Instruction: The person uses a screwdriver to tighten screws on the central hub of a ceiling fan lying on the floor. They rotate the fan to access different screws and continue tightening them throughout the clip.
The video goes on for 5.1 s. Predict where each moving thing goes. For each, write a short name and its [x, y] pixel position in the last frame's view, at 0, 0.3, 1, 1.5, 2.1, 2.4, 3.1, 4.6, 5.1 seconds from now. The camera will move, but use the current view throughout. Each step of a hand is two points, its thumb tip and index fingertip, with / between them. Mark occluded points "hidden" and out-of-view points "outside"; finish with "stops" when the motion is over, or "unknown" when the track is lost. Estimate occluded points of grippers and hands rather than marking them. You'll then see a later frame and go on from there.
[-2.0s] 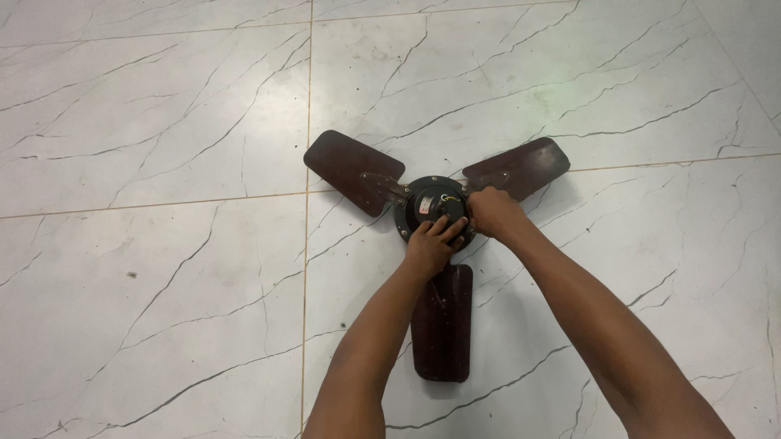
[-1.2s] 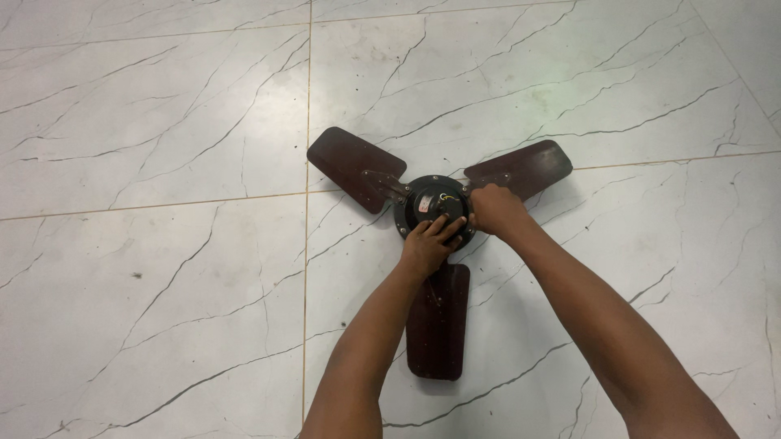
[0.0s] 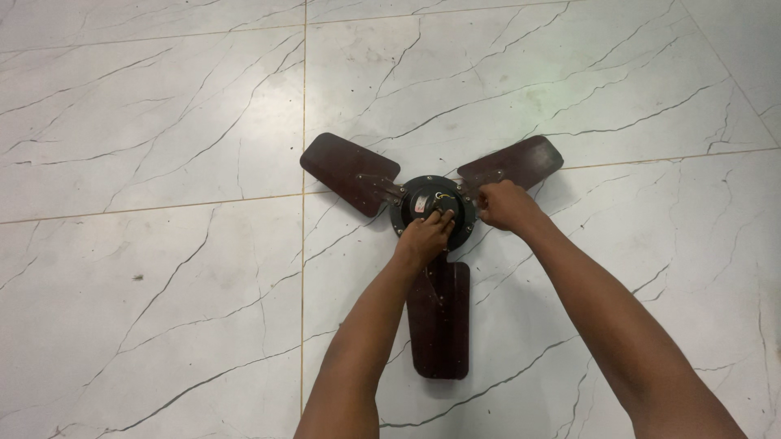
left hand: [442, 237]/[452, 219] [438, 241]/[452, 217] [441, 235]/[453, 216] [438, 236]/[453, 216] [439, 239]/[454, 215] [438, 239]/[455, 213] [439, 240]/[455, 215] [434, 250]/[455, 216] [435, 254]/[455, 217]
right hand: [481, 213]/[483, 205] [479, 205]/[485, 200] [482, 206]/[489, 195] [479, 201]/[488, 190] [482, 205]/[490, 201] [480, 204]/[490, 199] [479, 204]/[483, 191] stops

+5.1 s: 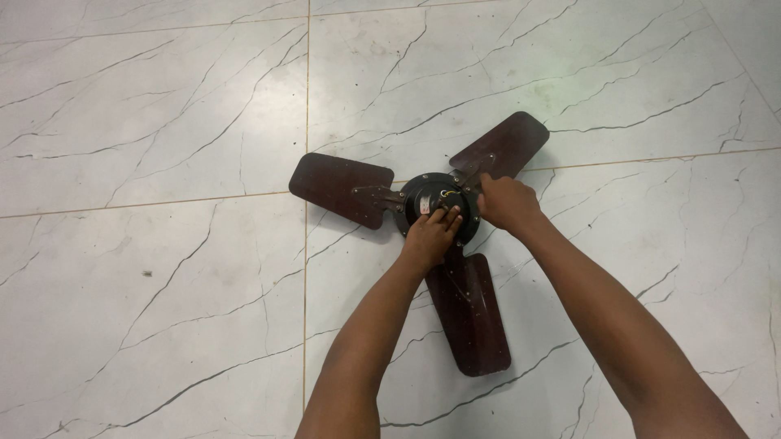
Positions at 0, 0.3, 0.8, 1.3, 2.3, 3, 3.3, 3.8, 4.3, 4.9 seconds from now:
red-capped screwdriver: hidden hidden hidden [475, 174] [448, 183] [450, 176] stops
left hand: [438, 252]/[460, 215] [439, 252]/[461, 215] [445, 241]/[446, 228] [434, 204]/[435, 202] [431, 208]/[440, 193] [454, 222]/[452, 217] [471, 228]/[473, 225] [471, 229]/[474, 226] [471, 231]/[475, 227] [459, 230]/[464, 224]
right hand: [480, 197]/[490, 187] [480, 199]/[490, 187] [484, 195]/[491, 180] [477, 165]/[486, 157] [443, 178]/[454, 167] [482, 202]/[480, 191] [488, 217]/[483, 209] [483, 224]/[488, 217] [483, 220]/[490, 219] [485, 221]/[485, 215]

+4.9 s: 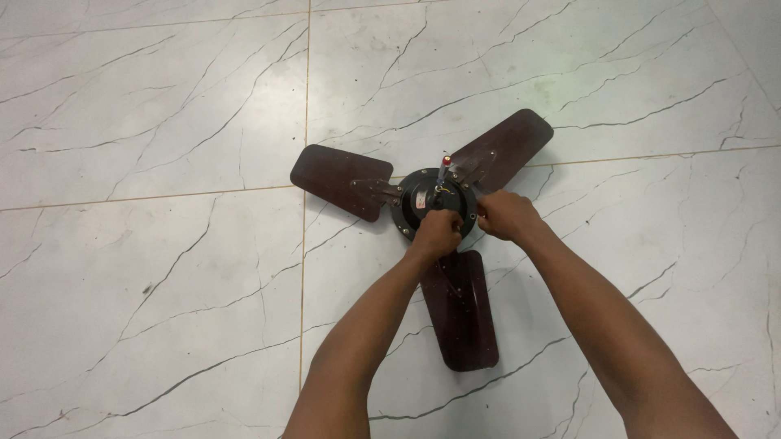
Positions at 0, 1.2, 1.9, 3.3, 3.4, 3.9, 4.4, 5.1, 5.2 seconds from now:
red-capped screwdriver: [443, 172] [443, 172] [443, 172] [467, 150] [473, 154] [476, 176] [478, 181] [482, 190] [483, 192]
left hand: [457, 228]/[462, 222] [489, 236]/[498, 224] [490, 243]/[493, 236] [437, 230]/[439, 223] [437, 236]/[442, 227] [443, 274]/[467, 250] [431, 260]/[435, 259] [437, 256]/[442, 217] [430, 257]/[440, 215]
right hand: [482, 219]/[483, 212] [507, 229]/[507, 225] [508, 241]/[510, 233] [456, 151]/[470, 144] [464, 154]/[477, 153] [468, 183]/[476, 177] [469, 190]/[477, 183] [473, 202]/[483, 201] [473, 205]/[483, 205]

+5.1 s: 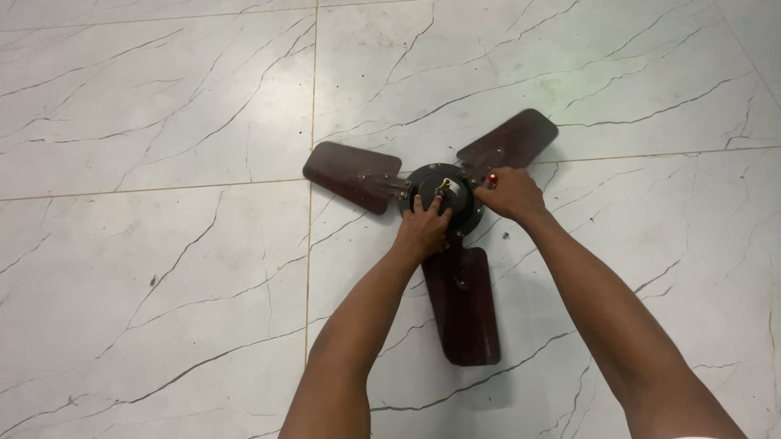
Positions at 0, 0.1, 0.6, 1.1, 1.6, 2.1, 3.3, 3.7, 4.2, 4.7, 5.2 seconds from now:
left hand: [443, 246]/[449, 208] [437, 247]/[447, 206] [433, 225]/[438, 206] [436, 224]/[439, 209] [436, 227]/[437, 210] [438, 266]/[442, 223] [425, 263]/[441, 225] [423, 255]/[439, 224] [425, 257]/[442, 222] [427, 259]/[442, 219] [431, 253]/[442, 207]
right hand: [481, 192]/[490, 192] [480, 195]/[491, 196] [475, 205]/[484, 204] [476, 204]/[484, 205] [478, 204]/[484, 206] [484, 214]/[490, 212] [482, 224]/[484, 222] [484, 226]/[489, 227] [482, 223]/[485, 218] stops

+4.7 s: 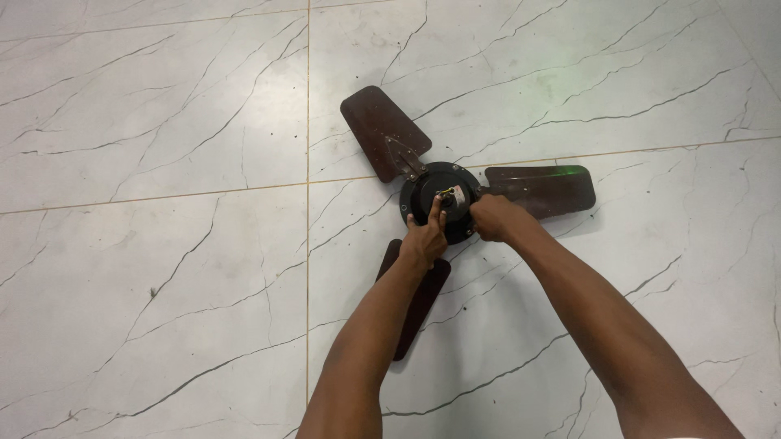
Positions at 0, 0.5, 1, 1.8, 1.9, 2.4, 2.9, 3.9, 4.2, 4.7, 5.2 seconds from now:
left hand: [426, 264]/[440, 223] [431, 258]/[440, 211] [430, 238]/[440, 204] [432, 261]/[440, 204] [432, 261]/[440, 205] [437, 237]/[443, 202] [434, 235]/[440, 206] [430, 243]/[440, 205] [436, 223]/[441, 204] [431, 224]/[439, 202] [430, 219]/[440, 203]
right hand: [481, 226]/[483, 224] [485, 224]/[480, 223] [474, 228]/[479, 220] [482, 218]/[477, 215] [484, 216]/[477, 215] [480, 222]/[474, 218] [478, 215]/[473, 214] [477, 219]/[483, 211] [469, 211]/[483, 213] [475, 212]/[478, 204] [476, 209]/[479, 203]

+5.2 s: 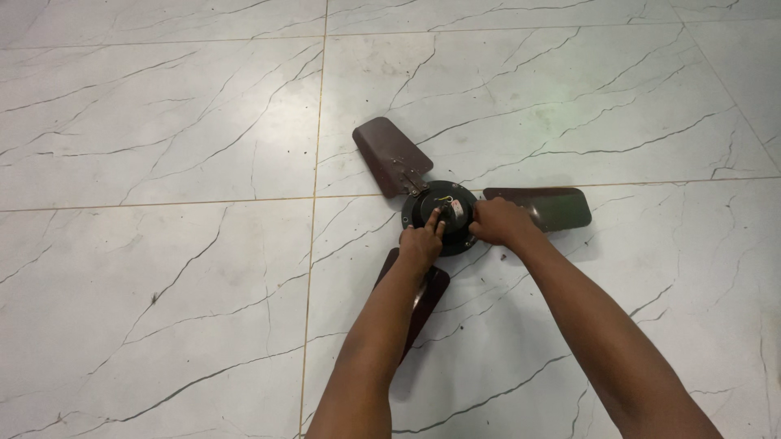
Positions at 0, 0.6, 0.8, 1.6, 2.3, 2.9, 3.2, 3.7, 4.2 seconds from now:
left hand: [431, 236]/[442, 221] [435, 234]/[445, 221] [438, 231]/[446, 219] [436, 236]/[448, 218] [432, 263]/[444, 218] [431, 264]/[442, 221] [437, 240]/[444, 217] [437, 237]/[444, 215] [434, 272]/[442, 239]

